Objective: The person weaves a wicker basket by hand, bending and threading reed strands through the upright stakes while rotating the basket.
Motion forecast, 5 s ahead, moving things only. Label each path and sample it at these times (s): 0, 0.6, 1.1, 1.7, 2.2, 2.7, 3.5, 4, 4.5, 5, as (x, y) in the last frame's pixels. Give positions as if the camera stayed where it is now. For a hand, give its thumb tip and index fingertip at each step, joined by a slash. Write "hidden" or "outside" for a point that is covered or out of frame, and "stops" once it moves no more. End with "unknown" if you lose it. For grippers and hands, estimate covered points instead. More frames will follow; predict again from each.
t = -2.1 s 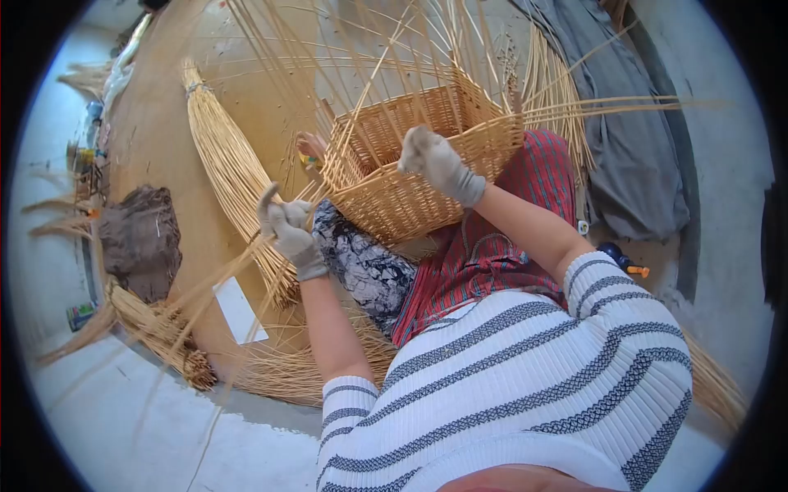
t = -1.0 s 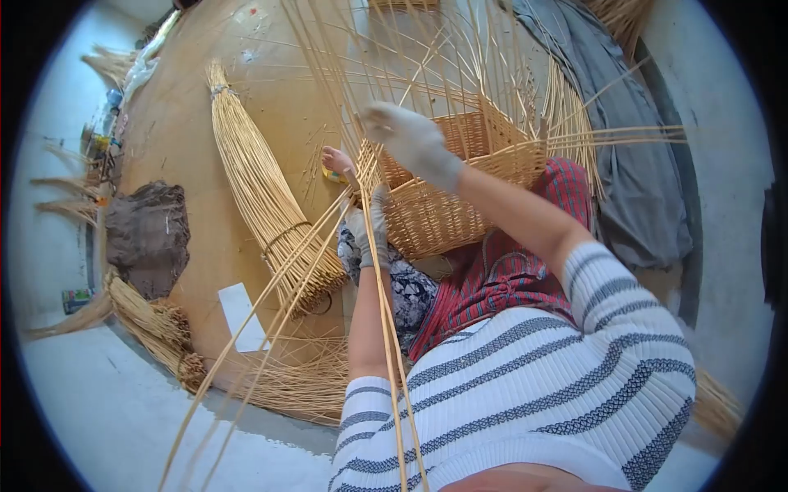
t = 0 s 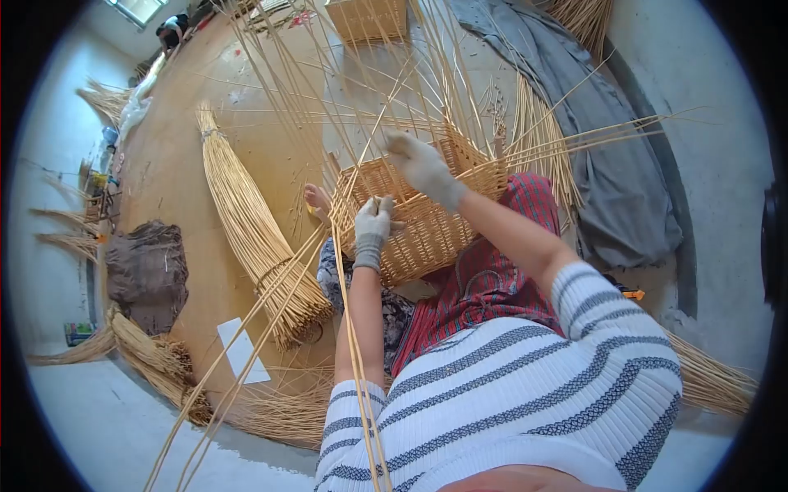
unfinished wicker basket: (416, 207) (420, 206) (416, 205) (433, 199) (414, 202) (418, 204) (414, 201) (417, 200) stops
left hand: (387, 196)/(391, 200) (396, 184)/(389, 190) (436, 180)/(434, 191) (422, 166)/(417, 165) (472, 165)/(468, 172) (498, 188)/(486, 144) (503, 177)/(481, 137) (496, 173)/(481, 139) (497, 172)/(486, 141) (448, 186)/(441, 174)
right hand: (392, 150)/(386, 135) (450, 167)/(446, 167) (466, 143)/(467, 133) (534, 153)/(532, 151) (518, 85)/(515, 75) (527, 154)/(526, 138) (558, 137)/(556, 127) (514, 80)/(509, 82) (532, 166)/(524, 162) (482, 162)/(487, 140)

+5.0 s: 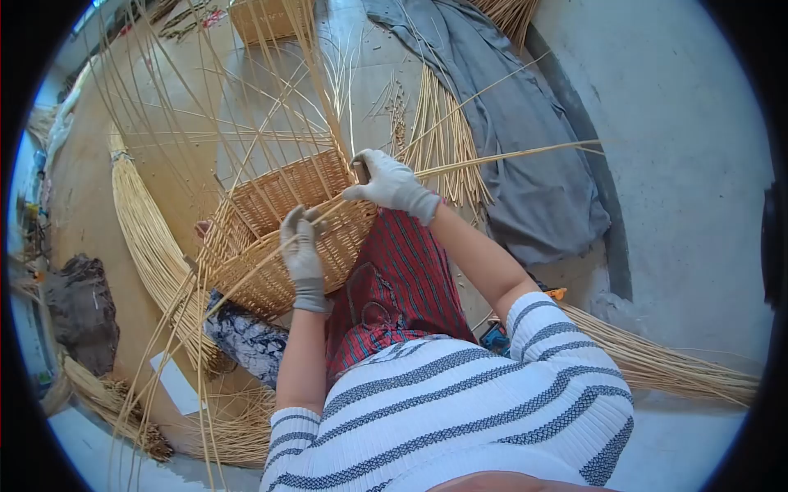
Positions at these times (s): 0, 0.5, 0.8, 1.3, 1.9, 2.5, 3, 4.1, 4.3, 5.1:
unfinished wicker basket: (283, 234) (279, 242) (282, 238) (275, 251) (282, 243) (289, 243) (285, 244) (294, 238) (285, 245) (286, 246)
left hand: (308, 220)/(303, 205) (384, 138)/(375, 115) (257, 248)/(251, 238) (243, 254)/(240, 251) (246, 245)/(236, 250) (236, 250)/(232, 256) (210, 283)/(210, 286) (220, 293)/(206, 277) (215, 288)/(210, 279) (230, 244)/(233, 242)
right hand: (348, 185)/(356, 157) (348, 168)/(355, 157) (348, 163)/(358, 146) (296, 251)/(286, 227) (283, 276)/(273, 263) (304, 274)/(299, 266) (279, 319)/(276, 315) (151, 250)/(164, 222) (208, 239)/(207, 238) (205, 203)/(198, 186)

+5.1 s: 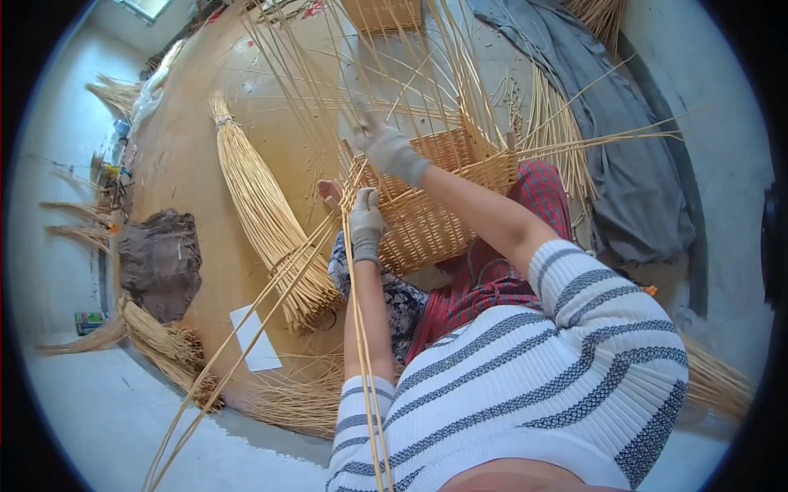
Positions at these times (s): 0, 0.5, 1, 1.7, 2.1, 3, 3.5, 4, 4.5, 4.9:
left hand: (375, 191)/(376, 191) (374, 189)/(371, 197) (420, 172)/(421, 186) (475, 192)/(467, 154) (380, 236)/(371, 229) (322, 235)/(312, 222) (353, 217)/(341, 214) (361, 205)/(348, 205) (358, 207)/(348, 205) (398, 185)/(399, 189)
right hand: (366, 142)/(361, 126) (449, 174)/(448, 171) (438, 121)/(433, 91) (543, 130)/(540, 124) (481, 186)/(481, 158) (411, 275)/(417, 273) (434, 167)/(430, 164) (324, 137)/(325, 133) (448, 160)/(450, 142) (448, 164)/(448, 160)

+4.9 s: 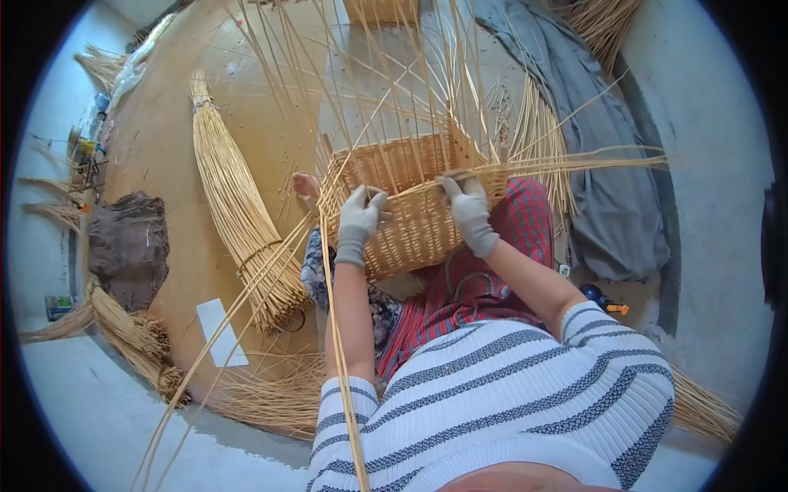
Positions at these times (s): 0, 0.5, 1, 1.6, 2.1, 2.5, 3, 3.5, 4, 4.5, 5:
left hand: (381, 191)/(380, 196) (394, 183)/(379, 193) (425, 173)/(421, 176) (445, 165)/(433, 172) (470, 194)/(482, 159) (479, 205)/(478, 185) (310, 237)/(314, 237) (288, 255)/(302, 251) (348, 192)/(344, 178) (368, 189)/(367, 204) (406, 183)/(404, 195)
right hand: (435, 174)/(435, 170) (460, 167)/(447, 173) (461, 150)/(460, 140) (486, 177)/(487, 170) (529, 128)/(535, 99) (555, 131)/(553, 118) (345, 299)/(324, 295) (326, 240)/(306, 229) (350, 143)/(341, 117) (436, 178)/(431, 175) (407, 129)/(393, 99)

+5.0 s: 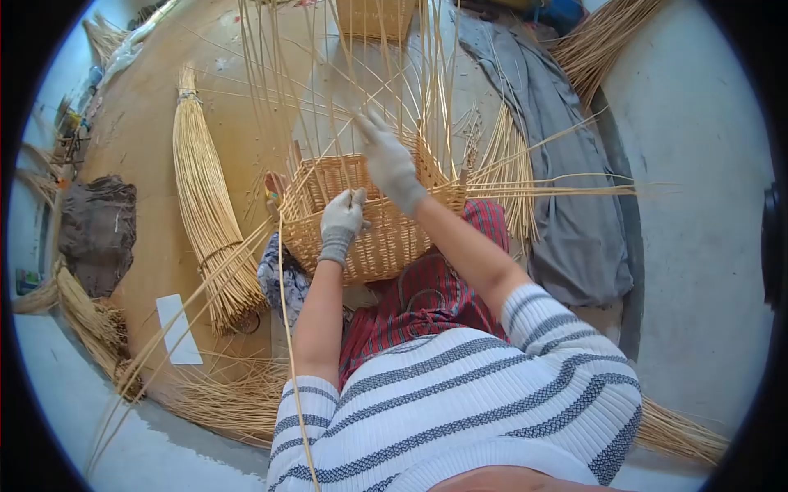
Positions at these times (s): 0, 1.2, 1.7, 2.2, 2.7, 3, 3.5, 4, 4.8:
left hand: (367, 194)/(363, 206) (284, 241)/(276, 237) (285, 262)/(282, 245) (298, 222)/(273, 204) (293, 207)/(279, 202) (297, 212)/(274, 202) (340, 196)/(336, 208) (384, 222)/(383, 181) (425, 208)/(441, 176)
right hand: (371, 141)/(361, 110) (412, 207)/(414, 175) (309, 352)/(307, 340) (375, 189)/(373, 184) (268, 130)/(262, 114) (395, 186)/(392, 180) (365, 157)/(371, 144) (389, 140)/(377, 123) (528, 138)/(521, 135)

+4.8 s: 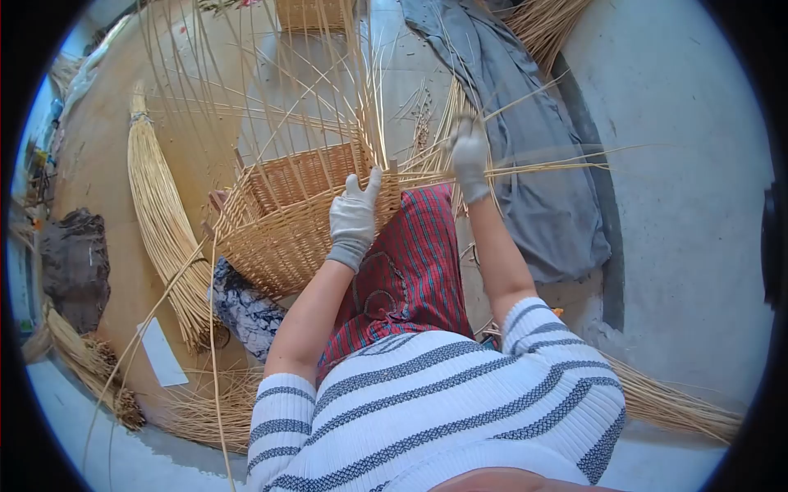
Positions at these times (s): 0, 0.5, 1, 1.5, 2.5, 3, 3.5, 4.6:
left hand: (360, 206)/(372, 170) (323, 195)/(325, 186) (297, 226)/(286, 213) (234, 258)/(213, 243) (227, 262)/(217, 249) (248, 217)/(242, 225) (292, 232)/(291, 199) (207, 259)/(204, 259)
right hand: (465, 116)/(457, 113) (388, 178)/(397, 138) (388, 155)/(392, 140) (208, 181)/(222, 176) (265, 217)/(262, 227) (242, 164)/(228, 145) (301, 144)/(300, 113) (233, 309)/(219, 292)

